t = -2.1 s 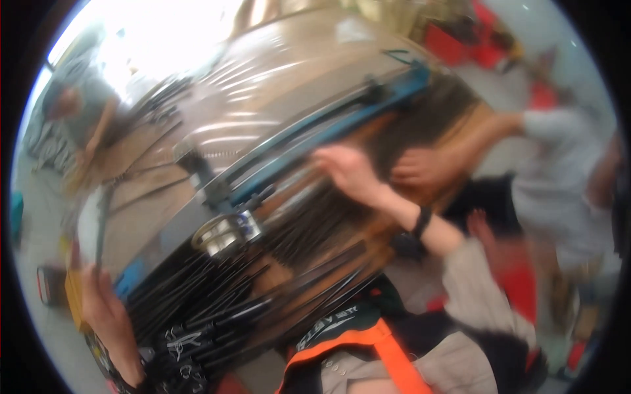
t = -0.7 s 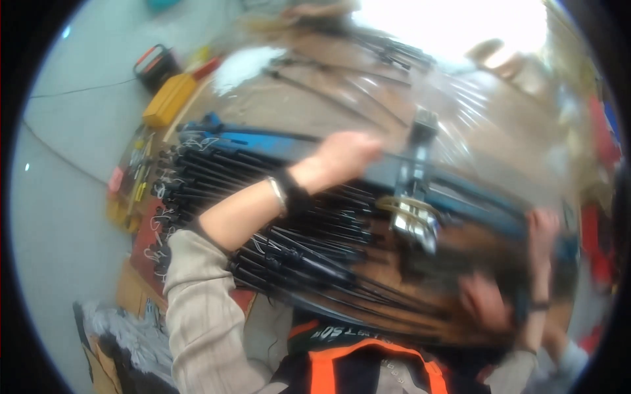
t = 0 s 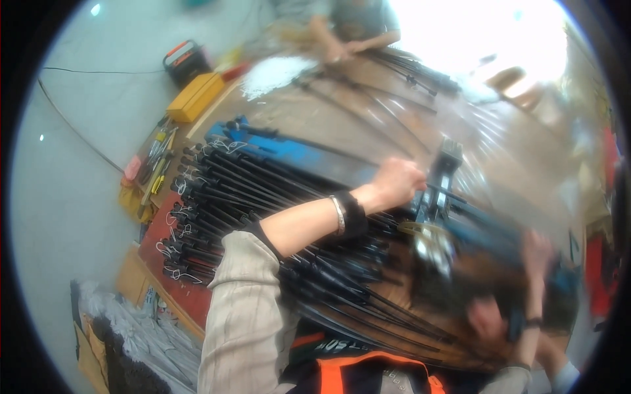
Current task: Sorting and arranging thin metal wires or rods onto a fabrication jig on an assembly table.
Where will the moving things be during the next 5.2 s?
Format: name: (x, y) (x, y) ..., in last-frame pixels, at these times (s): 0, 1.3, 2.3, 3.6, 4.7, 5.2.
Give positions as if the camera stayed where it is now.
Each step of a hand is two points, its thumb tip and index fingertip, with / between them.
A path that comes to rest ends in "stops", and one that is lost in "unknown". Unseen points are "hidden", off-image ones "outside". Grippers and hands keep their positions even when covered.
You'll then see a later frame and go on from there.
black umbrella shaft: (355, 160) (337, 158) hidden (372, 108) stops
black umbrella shaft: hidden hidden hidden (413, 153) (311, 158) (360, 160)
left hand: (422, 185)/(414, 184) (416, 179)/(406, 178) (341, 138)/(347, 120) (361, 142)/(383, 125) (308, 161)/(317, 147) (406, 181)/(400, 178)
right hand: (528, 235)/(530, 242) (464, 284)/(467, 275) (415, 330)/(424, 311) (498, 278)/(499, 274) (480, 204)/(475, 207) (531, 247)/(532, 249)

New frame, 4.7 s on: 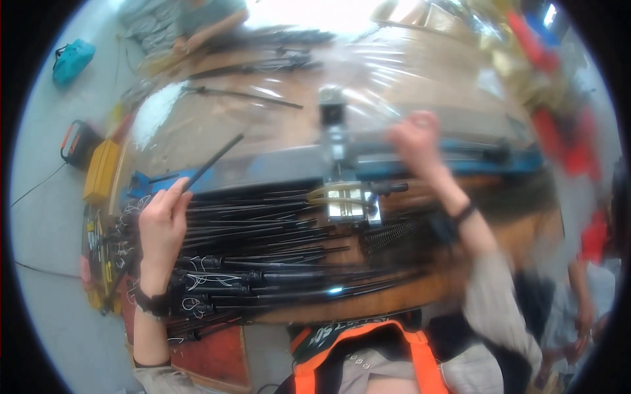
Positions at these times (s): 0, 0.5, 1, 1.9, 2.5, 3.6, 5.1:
black umbrella shaft: (177, 194) (245, 158) (246, 157) (239, 161) hidden (240, 105) (240, 105)
black umbrella shaft: hidden hidden hidden hidden hidden (268, 327) (382, 184)
left hand: (184, 195)/(185, 176) (300, 152)/(292, 152) (303, 150)/(296, 150) (301, 151)/(298, 153) (249, 119)/(253, 102) (275, 327)/(291, 307) (400, 197)/(414, 187)
right hand: (396, 131)/(392, 137) (477, 146)/(479, 147) (476, 144)/(478, 145) (401, 195)/(399, 182) (382, 246)/(387, 234) (378, 275)/(375, 266) (454, 202)/(464, 179)

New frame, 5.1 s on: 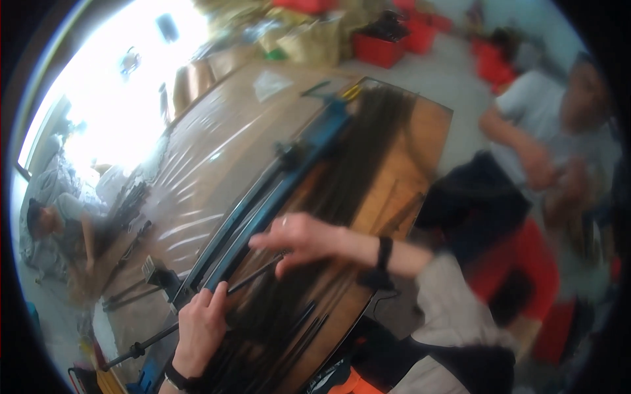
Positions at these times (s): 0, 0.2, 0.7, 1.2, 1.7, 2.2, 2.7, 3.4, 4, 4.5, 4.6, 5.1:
black umbrella shaft: (197, 313) (198, 296) (168, 322) (169, 340) (151, 352) (126, 386) (143, 391) (155, 342) (155, 338) (152, 339) (151, 337) (157, 335)
long thin coil spring: (294, 250) (294, 230) (255, 264) (240, 273) (230, 278) (89, 290) hidden hidden hidden hidden hidden hidden
left hand: (222, 304)/(224, 288) (220, 291)/(222, 274) (177, 314)/(181, 297) (170, 344)/(167, 327) (150, 357)/(144, 343) (128, 391)/(125, 385) (145, 392)/(141, 386) (169, 315)/(167, 318) (174, 305)/(174, 312) (168, 310)/(169, 316) stops
right hand: (282, 248)/(270, 223) (292, 226)/(282, 201) (277, 251)/(272, 235) (247, 283)/(240, 271) (241, 266)/(227, 261) (171, 290)/(170, 286) (167, 311)/(169, 307) (260, 179)/(265, 176) (266, 175)/(269, 172) (255, 254)/(242, 247) (252, 268)/(240, 261) (237, 289)/(226, 286)

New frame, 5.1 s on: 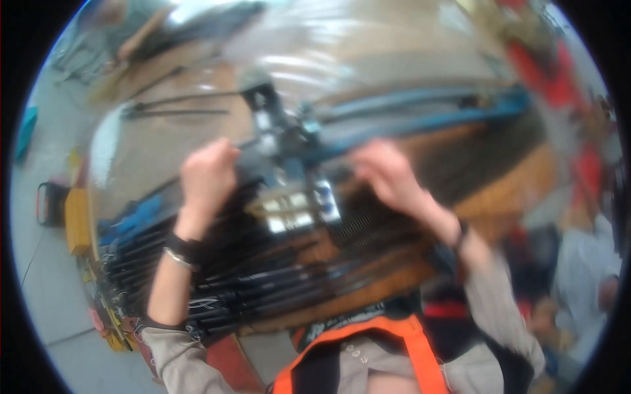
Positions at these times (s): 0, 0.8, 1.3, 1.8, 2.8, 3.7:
black umbrella shaft: hidden (280, 287) (254, 205) (119, 199) (148, 97) (148, 97)
left hand: (230, 149)/(226, 155) (354, 270)/(363, 252) (265, 227)/(283, 196) (113, 234)/(106, 217) (225, 157)/(223, 157) (246, 154)/(241, 155)
right hand: (360, 170)/(353, 159) (384, 250)/(383, 246) (439, 193)/(446, 177) (266, 130)/(268, 127) (441, 102)/(442, 100) (420, 118)/(421, 104)

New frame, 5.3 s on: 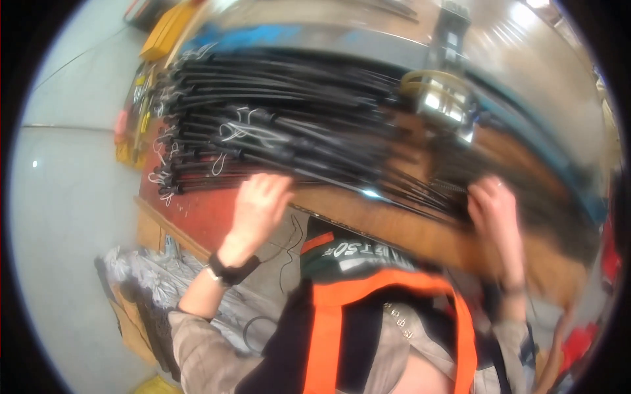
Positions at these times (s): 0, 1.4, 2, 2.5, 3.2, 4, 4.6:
black umbrella shaft: (266, 183) (380, 172) (510, 117) (491, 100) outside (278, 14) (354, 28)
long thin coil spring: hidden (455, 214) (543, 192) (544, 188) hidden hidden hidden
left hand: (290, 185)/(288, 178) (404, 192)/(418, 184) (510, 126)/(526, 128) (491, 111)/(510, 114) outside (277, 16)/(282, 3) (419, 46)/(408, 44)
right hand: (475, 200)/(474, 191) (444, 218)/(460, 196) (554, 188)/(568, 180) (538, 177)/(558, 165) (539, 156)/(545, 150) (428, 42)/(432, 46) (565, 151)/(565, 152)

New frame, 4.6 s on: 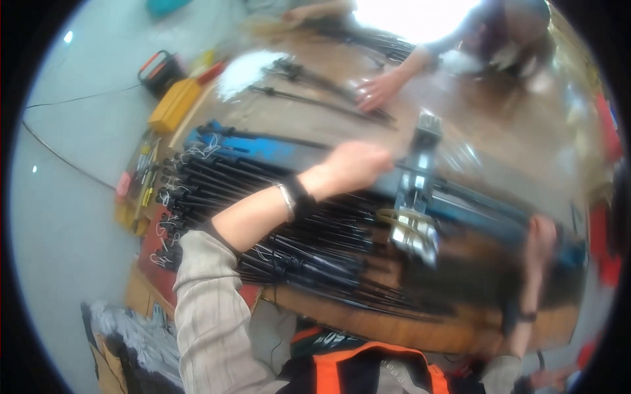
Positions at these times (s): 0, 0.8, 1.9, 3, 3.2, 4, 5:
black umbrella shaft: (330, 149) (359, 152) hidden hidden hidden hidden hidden
black umbrella shaft: hidden hidden hidden (247, 132) (240, 153) (326, 132) (306, 142)
left hand: (387, 164)/(378, 161) (375, 155)/(365, 156) (351, 237)/(363, 233) (246, 138)/(253, 120) (240, 155)/(245, 141) (365, 133)/(365, 127) (312, 145)/(316, 139)
right hand: (533, 221)/(534, 221) (472, 238)/(482, 226) (422, 324)/(423, 318) (425, 156)/(424, 152) (404, 148)/(406, 146) (525, 210)/(526, 207) (518, 202)/(514, 201)

